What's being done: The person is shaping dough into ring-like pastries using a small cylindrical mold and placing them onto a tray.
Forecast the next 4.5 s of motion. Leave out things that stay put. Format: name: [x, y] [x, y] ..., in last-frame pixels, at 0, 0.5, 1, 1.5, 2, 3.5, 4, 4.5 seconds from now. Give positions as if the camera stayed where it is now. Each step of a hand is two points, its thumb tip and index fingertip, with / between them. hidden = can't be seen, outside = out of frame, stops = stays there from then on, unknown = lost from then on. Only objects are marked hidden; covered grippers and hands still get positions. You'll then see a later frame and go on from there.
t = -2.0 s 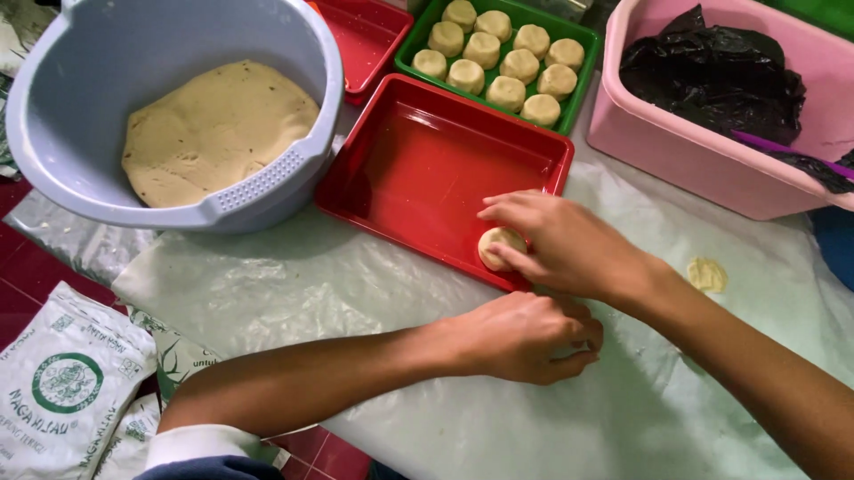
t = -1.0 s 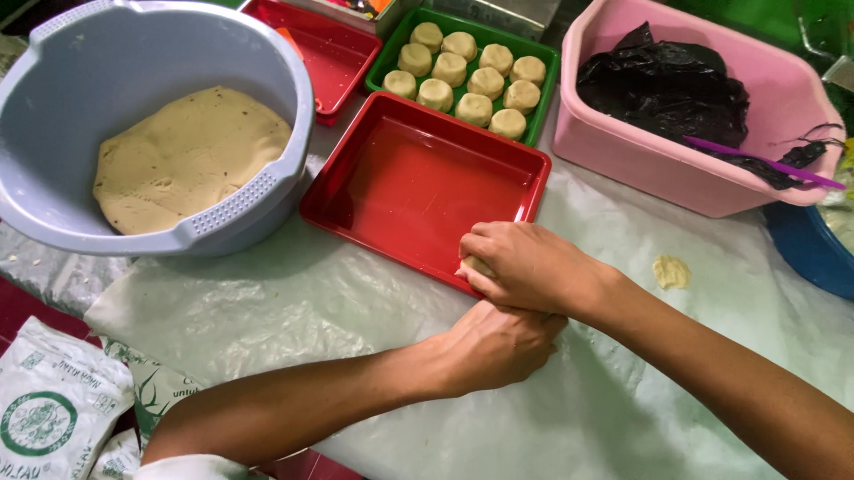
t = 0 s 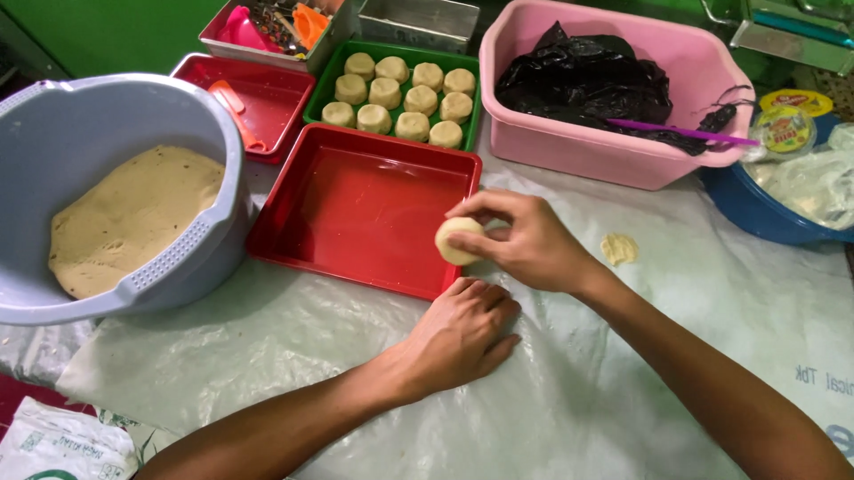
round dough piece: [459, 240] [578, 277] [602, 256] [605, 275] [610, 294] [599, 299] [593, 295] [600, 279]
left hand: [511, 339]/[509, 311] [543, 302]/[533, 276] [593, 253]/[598, 255] [622, 300]/[587, 253] [616, 286]/[581, 253] [610, 307]/[577, 247] [603, 290]/[567, 242] [596, 271]/[575, 230]
right hand: [458, 240]/[452, 221] [585, 274]/[579, 247] [616, 258]/[617, 224] [590, 286]/[595, 250] [569, 298]/[588, 275] [568, 306]/[579, 264] [558, 311]/[581, 260] [604, 281]/[589, 254]

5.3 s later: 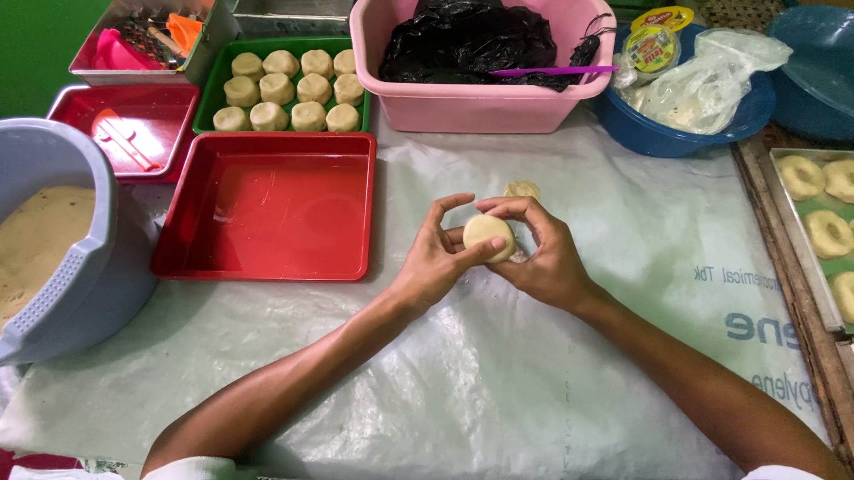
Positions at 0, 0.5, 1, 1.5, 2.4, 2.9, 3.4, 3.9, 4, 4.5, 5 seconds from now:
round dough piece: [488, 239] [499, 253] [472, 229] [484, 245] stops
small white cylindrical mold: hidden hidden [506, 244] [513, 213] [489, 235] stops
left hand: [497, 244]/[468, 196] [513, 279]/[477, 198] [483, 256]/[482, 205] [501, 270]/[489, 222] [497, 271]/[484, 232] [499, 272]/[484, 231] [498, 282]/[483, 223] [495, 279]/[478, 231] stops
right hand: [473, 253]/[486, 214] [473, 272]/[475, 236] [503, 263]/[512, 230] [512, 221]/[512, 188] [488, 243]/[475, 223] [493, 243]/[482, 228] [488, 248]/[480, 231] [488, 245]/[477, 235] [486, 244]/[480, 235] [481, 247]/[493, 232] [486, 246]/[485, 233]

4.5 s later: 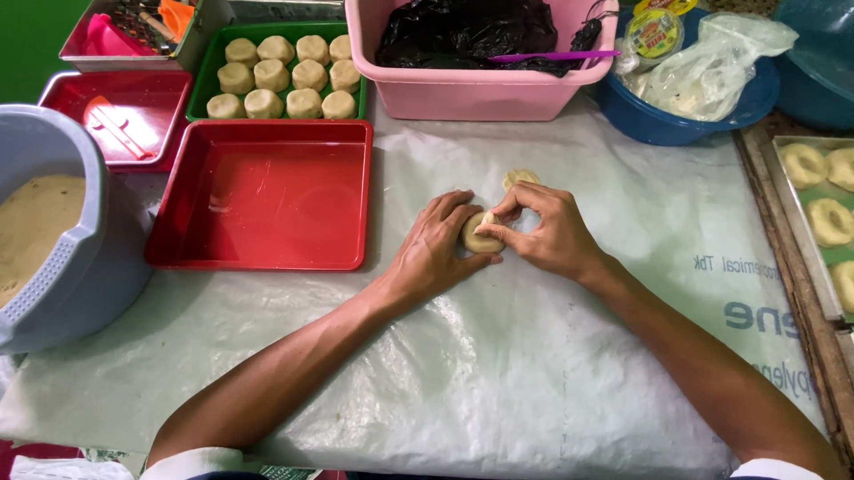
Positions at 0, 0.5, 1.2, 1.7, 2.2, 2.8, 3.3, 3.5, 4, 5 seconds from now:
small white cylindrical mold: [487, 221] [488, 222] [489, 222] [489, 223] [531, 198] [517, 213] [519, 225] stops
left hand: [499, 263]/[481, 213] [498, 264]/[480, 215] [496, 264]/[481, 211] [495, 263]/[481, 215] [504, 261]/[481, 230] [478, 232]/[474, 203] [494, 240]/[472, 197] [498, 243]/[473, 196] [506, 248]/[471, 197] [466, 216]/[459, 201]
right hand: [481, 230]/[493, 214] [486, 229]/[486, 215] [480, 229]/[491, 216] [483, 227]/[479, 212] [524, 182]/[518, 171] [502, 212]/[501, 200] [493, 215]/[494, 198] [494, 218]/[495, 198] [494, 213]/[493, 200] [489, 230]/[483, 222]

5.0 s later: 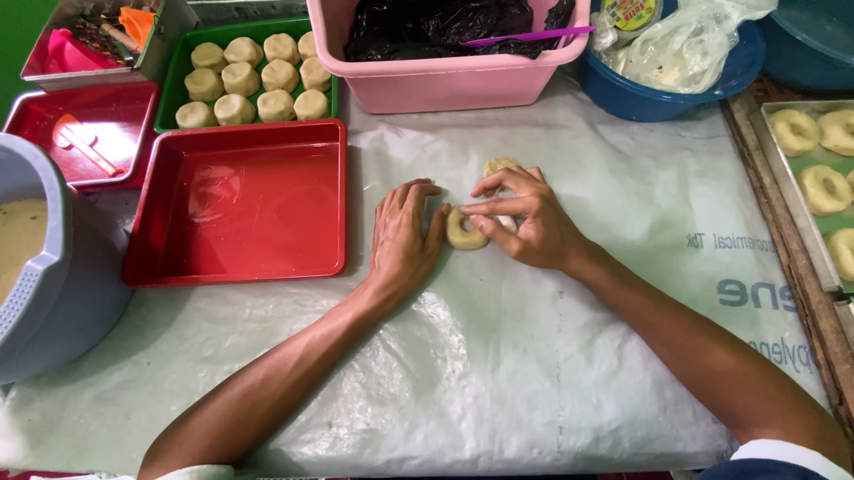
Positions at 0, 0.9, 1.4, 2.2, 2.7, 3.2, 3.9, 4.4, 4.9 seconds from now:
round dough piece: [467, 228] [466, 229] [473, 242] [724, 159] outside outside outside outside outside
left hand: [448, 210]/[440, 196] [446, 213]/[446, 219] [432, 222]/[440, 218] [507, 249]/[519, 246] [630, 386]/[625, 383] [618, 391]/[620, 390] [606, 383]/[611, 381] [586, 384]/[590, 378] [483, 363]/[490, 356]
right hand: [472, 222]/[465, 214] [473, 228]/[469, 210] [471, 251]/[466, 234] [734, 162]/[716, 121] outside outside outside outside outside

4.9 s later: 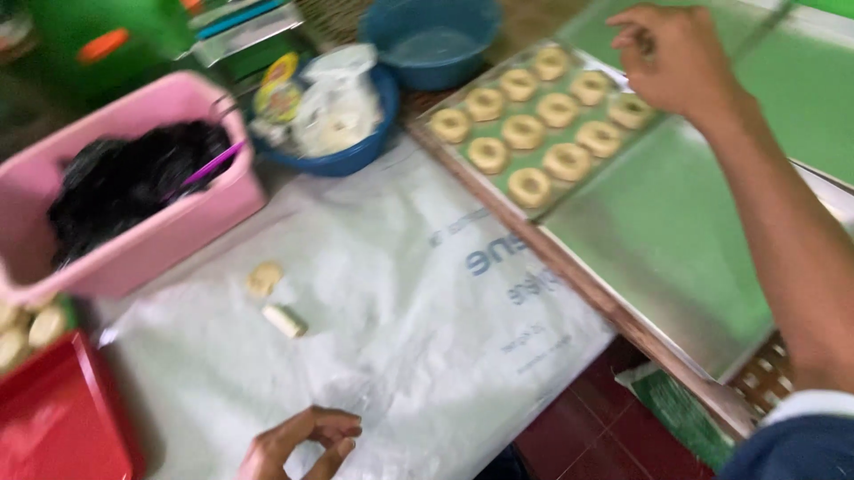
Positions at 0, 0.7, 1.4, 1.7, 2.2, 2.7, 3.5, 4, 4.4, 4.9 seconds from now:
large red plastic tray: [51, 424] [51, 424] outside outside outside outside outside outside outside outside
green tray of dough balls: [29, 331] [29, 331] [29, 331] [30, 318] [46, 309] [49, 337] [121, 423] [141, 429] [126, 434] [109, 446]
left hand: [349, 448]/[353, 437] outside outside outside outside outside outside outside outside outside
right hand: [633, 40]/[614, 19] [257, 302]/[236, 298] [97, 334]/[119, 314] [86, 326]/[102, 330] [103, 311]/[114, 319] [118, 333]/[132, 347] [167, 383]/[186, 395] [220, 400]/[227, 410] [226, 401]/[232, 412] [221, 415]/[227, 420]

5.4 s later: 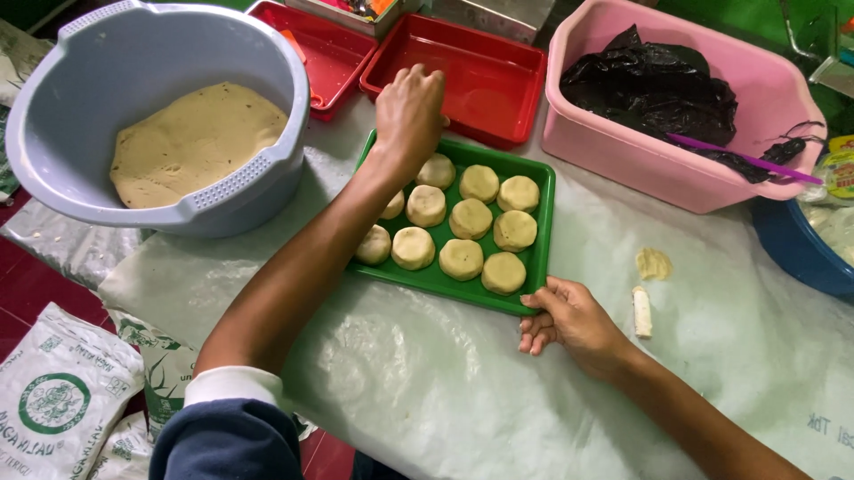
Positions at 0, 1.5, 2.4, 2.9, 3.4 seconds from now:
green tray of dough balls: [447, 220] [411, 207] stops
left hand: [436, 118]/[432, 93] [517, 277]/[521, 259] [517, 304]/[525, 299] stops
right hand: [528, 299]/[527, 307] [564, 226]/[566, 236] [477, 206]/[495, 194] [477, 208]/[493, 200] [483, 213]/[495, 202]

